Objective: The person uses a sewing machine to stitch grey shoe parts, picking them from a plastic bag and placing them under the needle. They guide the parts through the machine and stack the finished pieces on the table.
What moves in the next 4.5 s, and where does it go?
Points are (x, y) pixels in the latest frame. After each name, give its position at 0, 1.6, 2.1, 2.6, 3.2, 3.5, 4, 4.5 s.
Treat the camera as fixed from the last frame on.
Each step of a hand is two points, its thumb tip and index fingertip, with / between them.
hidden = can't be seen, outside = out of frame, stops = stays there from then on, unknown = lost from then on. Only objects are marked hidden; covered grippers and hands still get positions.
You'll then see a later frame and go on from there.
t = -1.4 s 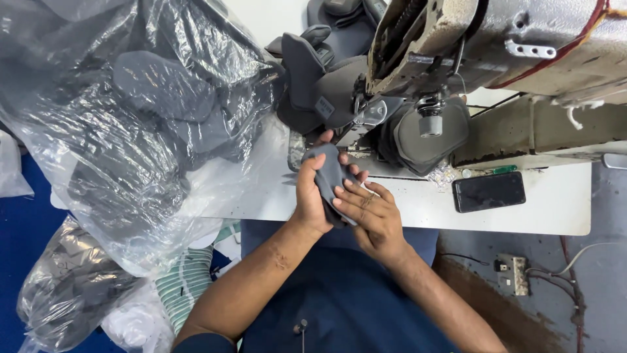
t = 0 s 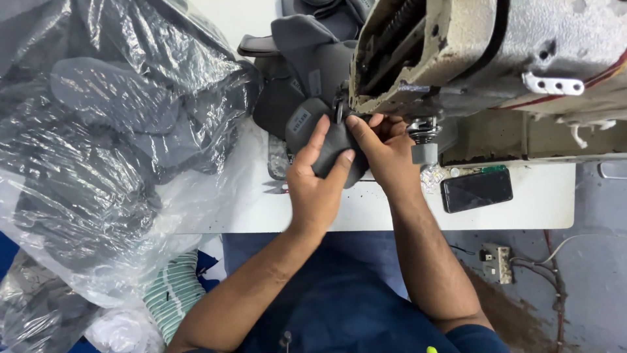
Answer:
grey padded shoe tongue: (323, 140) (322, 107) (340, 86) (340, 108) stops
grey padded shoe tongue: hidden hidden hidden hidden hidden hidden (280, 197) (409, 191)
red thread snips: (278, 187) (278, 187) (278, 187) (278, 187) (278, 187) (286, 186) (361, 199) (361, 199)
chain of stitched grey shoe parts: (299, 54) (299, 54) (299, 54) (291, 10) (319, 29) stops
left hand: (348, 153)/(327, 117) (334, 123)/(332, 122) (336, 120)/(331, 94) (322, 86)/(328, 79) (264, 170)/(265, 161) (210, 164)/(184, 145) (266, 204)/(267, 202) (355, 242)/(327, 194)

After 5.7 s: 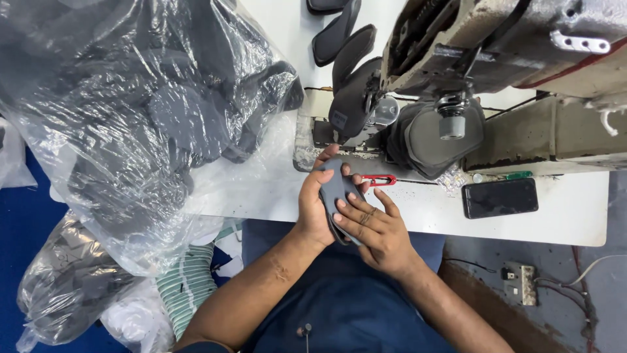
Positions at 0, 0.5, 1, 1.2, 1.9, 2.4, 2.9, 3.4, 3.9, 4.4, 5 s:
grey padded shoe tongue: (339, 196) (362, 178) (368, 154) (360, 138) (364, 97) (349, 95) (352, 119) (357, 95) (362, 95) (354, 102) (354, 102)
left hand: (328, 172)/(335, 149) (364, 204)/(327, 166) (383, 191)/(371, 163) (381, 172)/(359, 143) (350, 127)/(364, 82) (343, 121)/(309, 92) (354, 140)/(348, 130) (365, 107)/(367, 109) (352, 112)/(355, 131) (226, 172)/(207, 147) (255, 195)/(251, 194)
right hand: (358, 235)/(337, 216) (382, 193)/(370, 183) (386, 150)/(383, 145) (376, 131)/(380, 131) (366, 132)/(384, 142) (372, 127)/(391, 138) (371, 141)/(386, 147) outside (495, 201)/(490, 201) (401, 218)/(397, 225) (366, 232)/(366, 237)

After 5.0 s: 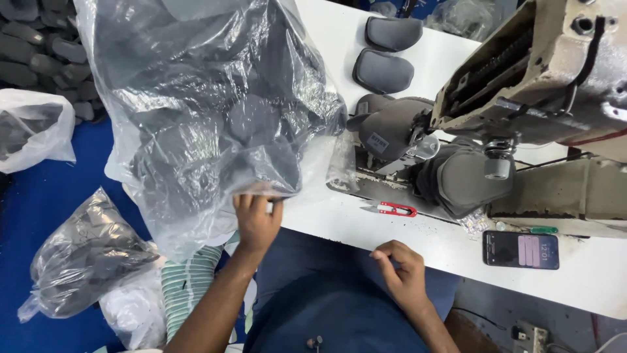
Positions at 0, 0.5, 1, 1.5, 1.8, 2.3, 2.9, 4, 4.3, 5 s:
grey padded shoe tongue: (265, 176) (410, 211) (378, 213) (376, 205) (379, 200) (407, 178) (393, 144) (386, 152) (399, 132) (404, 125)
left hand: (279, 199)/(276, 197) (377, 243)/(347, 190) (358, 199)/(379, 180) (355, 179)/(368, 163) (381, 204)/(345, 165) (409, 214)/(401, 184) (389, 168)/(385, 132) (375, 173)/(368, 162) (392, 149)/(384, 148) (374, 126)/(377, 140)
right hand: (379, 250)/(379, 256) (393, 225)/(394, 208) (370, 257)/(366, 222) (379, 249)/(364, 230) (378, 230)/(377, 217) (414, 180)/(414, 172) (405, 166)/(422, 170) (398, 165)/(414, 177) (569, 212)/(589, 221) (499, 223)/(502, 225)

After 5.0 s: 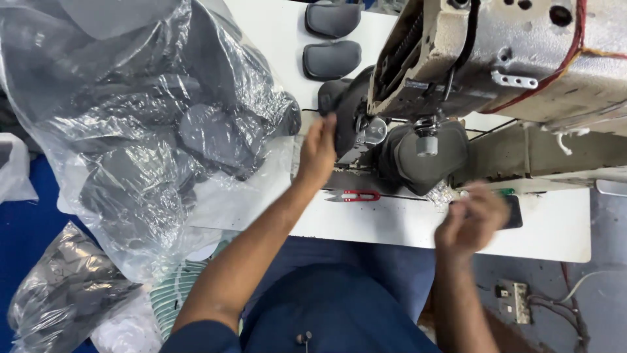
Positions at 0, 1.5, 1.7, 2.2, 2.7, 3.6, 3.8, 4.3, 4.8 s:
grey padded shoe tongue: (351, 116) (342, 130) stops
grey padded shoe tongue: hidden hidden (271, 180) (335, 211) (332, 220) (346, 218) (346, 212) stops
left hand: (331, 120)/(338, 132) (246, 172)/(241, 138) (262, 195)/(258, 178) (361, 244)/(327, 177) (320, 192)/(340, 176) (337, 182)/(346, 178) (338, 183)/(343, 169) (342, 183)/(343, 167) (349, 183)/(341, 169)
right hand: (459, 198)/(463, 200) (339, 244)/(340, 241) (340, 244)/(344, 238) (339, 240)/(344, 207) (336, 272)/(331, 220) (358, 247)/(348, 231) (356, 247)/(349, 232) (361, 246)/(354, 227) (351, 256)/(355, 227)

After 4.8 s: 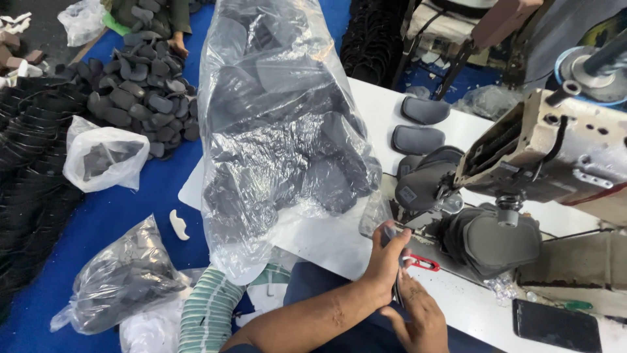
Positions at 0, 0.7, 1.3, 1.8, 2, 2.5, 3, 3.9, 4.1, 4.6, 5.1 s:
grey padded shoe tongue: (394, 257) (409, 256) (406, 261) (409, 266) stops
left hand: (405, 235)/(395, 222) (417, 285)/(422, 262) (411, 283)/(418, 261) (408, 289)/(420, 269) stops
right hand: (390, 306)/(400, 278) (429, 284)/(418, 277) (423, 288)/(415, 279) (432, 280)/(430, 272) stops

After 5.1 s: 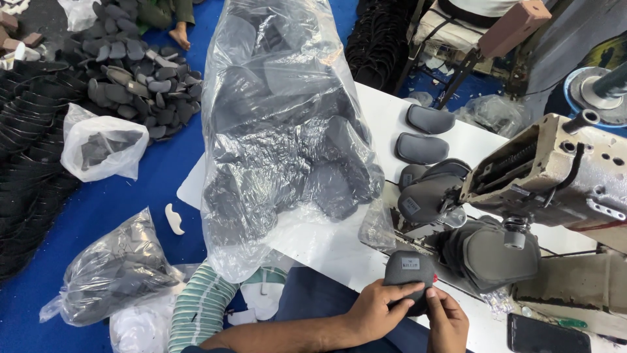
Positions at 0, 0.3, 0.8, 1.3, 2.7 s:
grey padded shoe tongue: (409, 281) (409, 281) (409, 279) (410, 276) (423, 191)
left hand: (412, 304)/(423, 285) (412, 303)/(423, 285) (412, 302)/(424, 283) (416, 301)/(429, 282) (421, 217)/(434, 187)
right hand: (433, 294)/(429, 287) (433, 293)/(428, 286) (432, 291)/(428, 284) (433, 290)/(428, 282) (430, 229)/(445, 242)

